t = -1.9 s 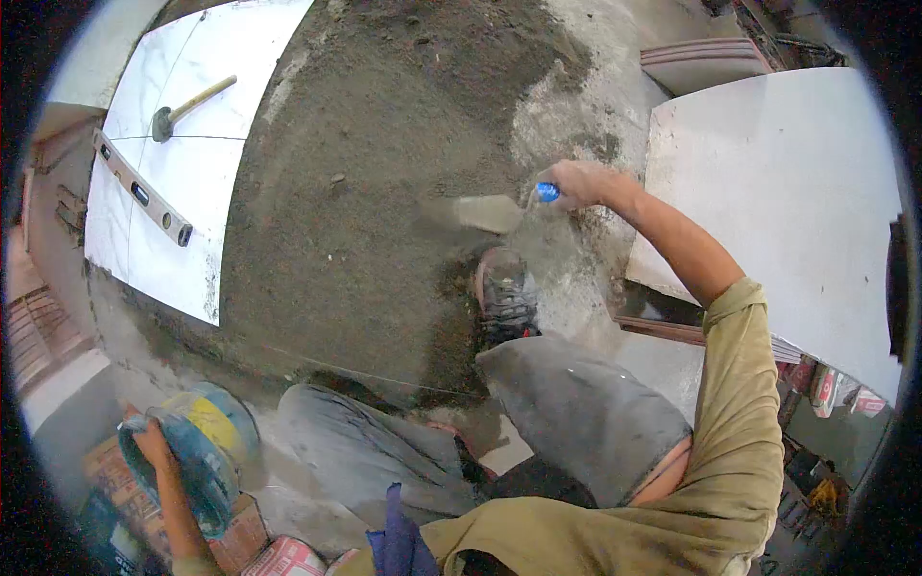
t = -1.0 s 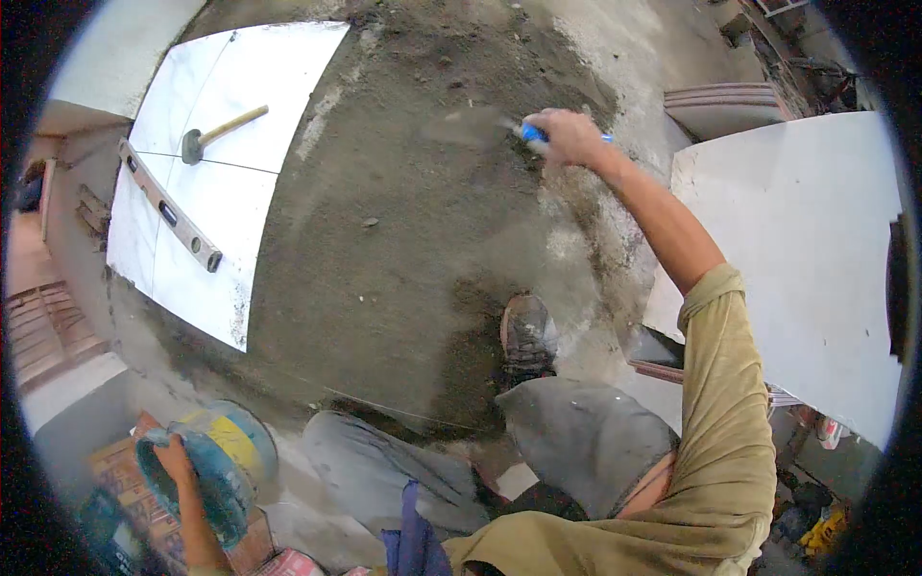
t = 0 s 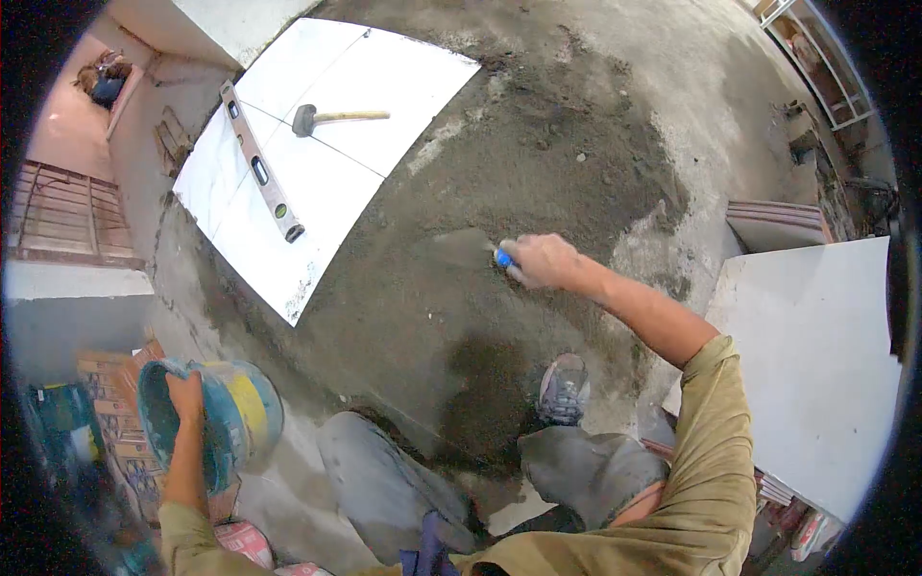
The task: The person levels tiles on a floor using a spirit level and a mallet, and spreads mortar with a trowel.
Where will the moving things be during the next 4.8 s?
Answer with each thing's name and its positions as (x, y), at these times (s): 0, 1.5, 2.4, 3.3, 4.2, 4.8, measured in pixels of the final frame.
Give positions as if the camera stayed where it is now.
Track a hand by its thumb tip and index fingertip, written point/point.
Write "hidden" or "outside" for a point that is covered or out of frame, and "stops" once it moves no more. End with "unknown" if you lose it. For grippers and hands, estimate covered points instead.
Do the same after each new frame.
trowel with blue handle: (487, 252) (470, 153) (516, 91) (551, 115) (498, 146) (452, 197)
right hand: (514, 257)/(518, 245) (469, 170)/(478, 169) (518, 106)/(527, 114) (556, 117)/(551, 130) (500, 158)/(506, 166) (473, 209)/(485, 198)

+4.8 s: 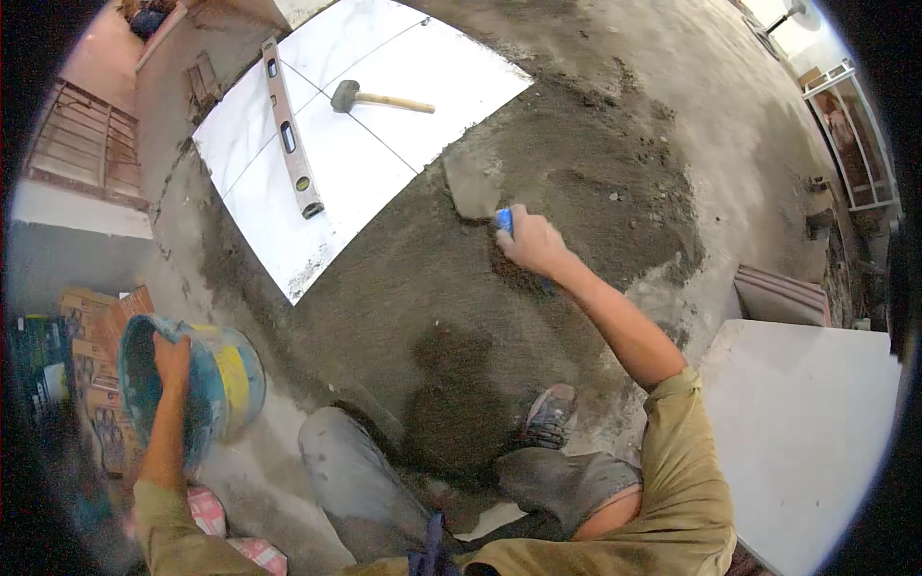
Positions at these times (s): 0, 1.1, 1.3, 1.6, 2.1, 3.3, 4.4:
trowel with blue handle: (487, 212) (492, 160) (533, 125) (527, 111) (614, 146) (672, 362) (549, 216)
right hand: (506, 229)/(519, 219) (512, 188)/(519, 168) (540, 153)/(548, 140) (533, 137)/(541, 128) (621, 160)/(625, 161) (677, 350)/(669, 359) (578, 229)/(579, 213)

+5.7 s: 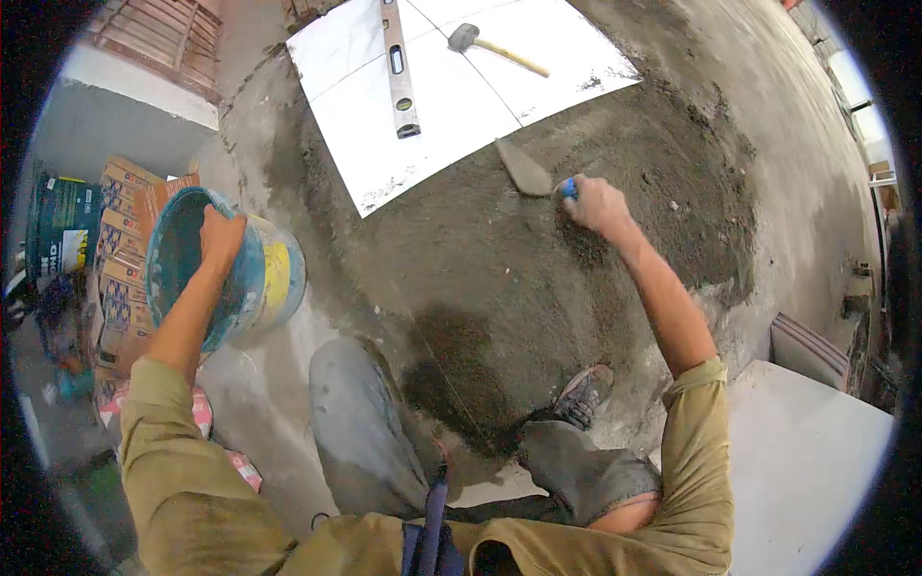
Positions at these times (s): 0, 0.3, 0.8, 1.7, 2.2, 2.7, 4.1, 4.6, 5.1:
trowel with blue handle: (547, 186) (589, 178) (505, 205) (462, 224) (473, 310) (499, 355) (553, 333) (539, 222) (468, 194)
right hand: (572, 199)/(579, 192) (597, 201)/(612, 199) (521, 233)/(536, 225) (502, 236)/(501, 225) (513, 293)/(505, 285) (535, 337)/(533, 328) (587, 331)/(589, 317) (567, 231)/(570, 219) (502, 198)/(501, 184)

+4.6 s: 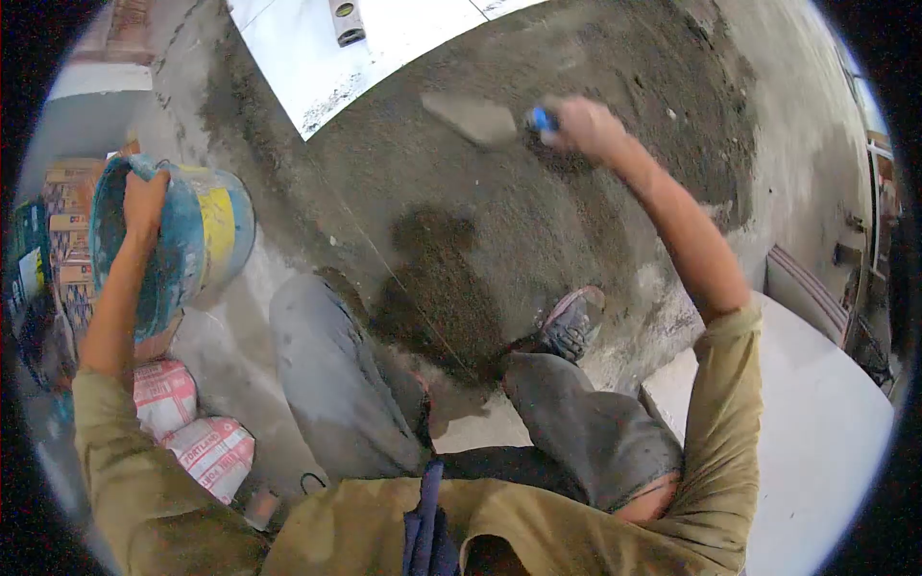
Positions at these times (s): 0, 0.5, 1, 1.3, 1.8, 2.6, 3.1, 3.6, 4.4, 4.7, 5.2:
trowel with blue handle: (513, 122) (423, 95) (492, 166) (521, 263) (502, 301) (449, 232) (486, 325) (498, 342) (517, 260) (566, 227) (576, 185)
right hand: (549, 133)/(552, 119) (465, 96)/(464, 80) (543, 170)/(532, 152) (567, 237)/(556, 219) (543, 291)/(539, 273) (488, 217)/(477, 198) (522, 303)/(513, 287) (538, 328)/(527, 317) (552, 286)/(543, 272) (588, 252)/(588, 232) (591, 226)/(595, 216)

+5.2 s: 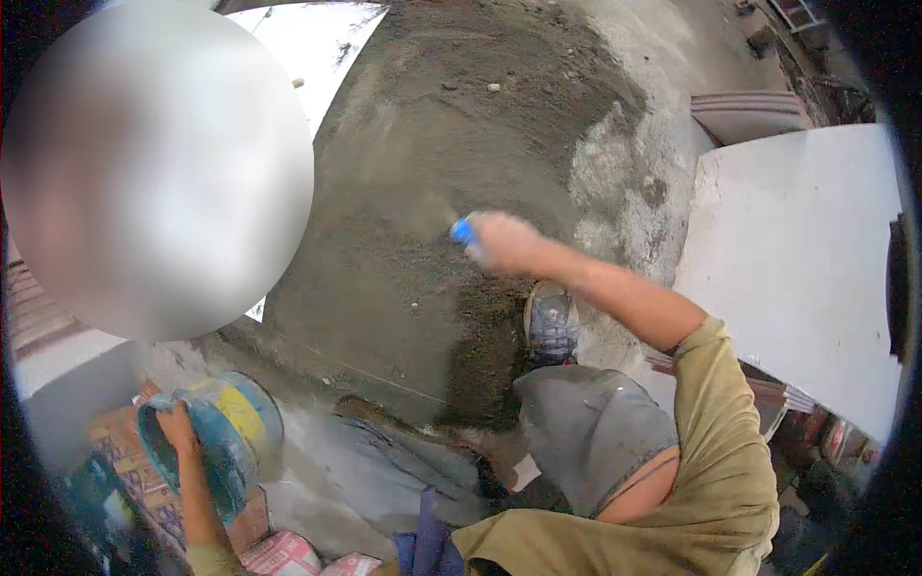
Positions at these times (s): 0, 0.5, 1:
trowel with blue handle: (444, 226) (472, 241) (514, 131)
right hand: (479, 247)/(480, 236) (499, 255)/(492, 234) (514, 155)/(517, 143)

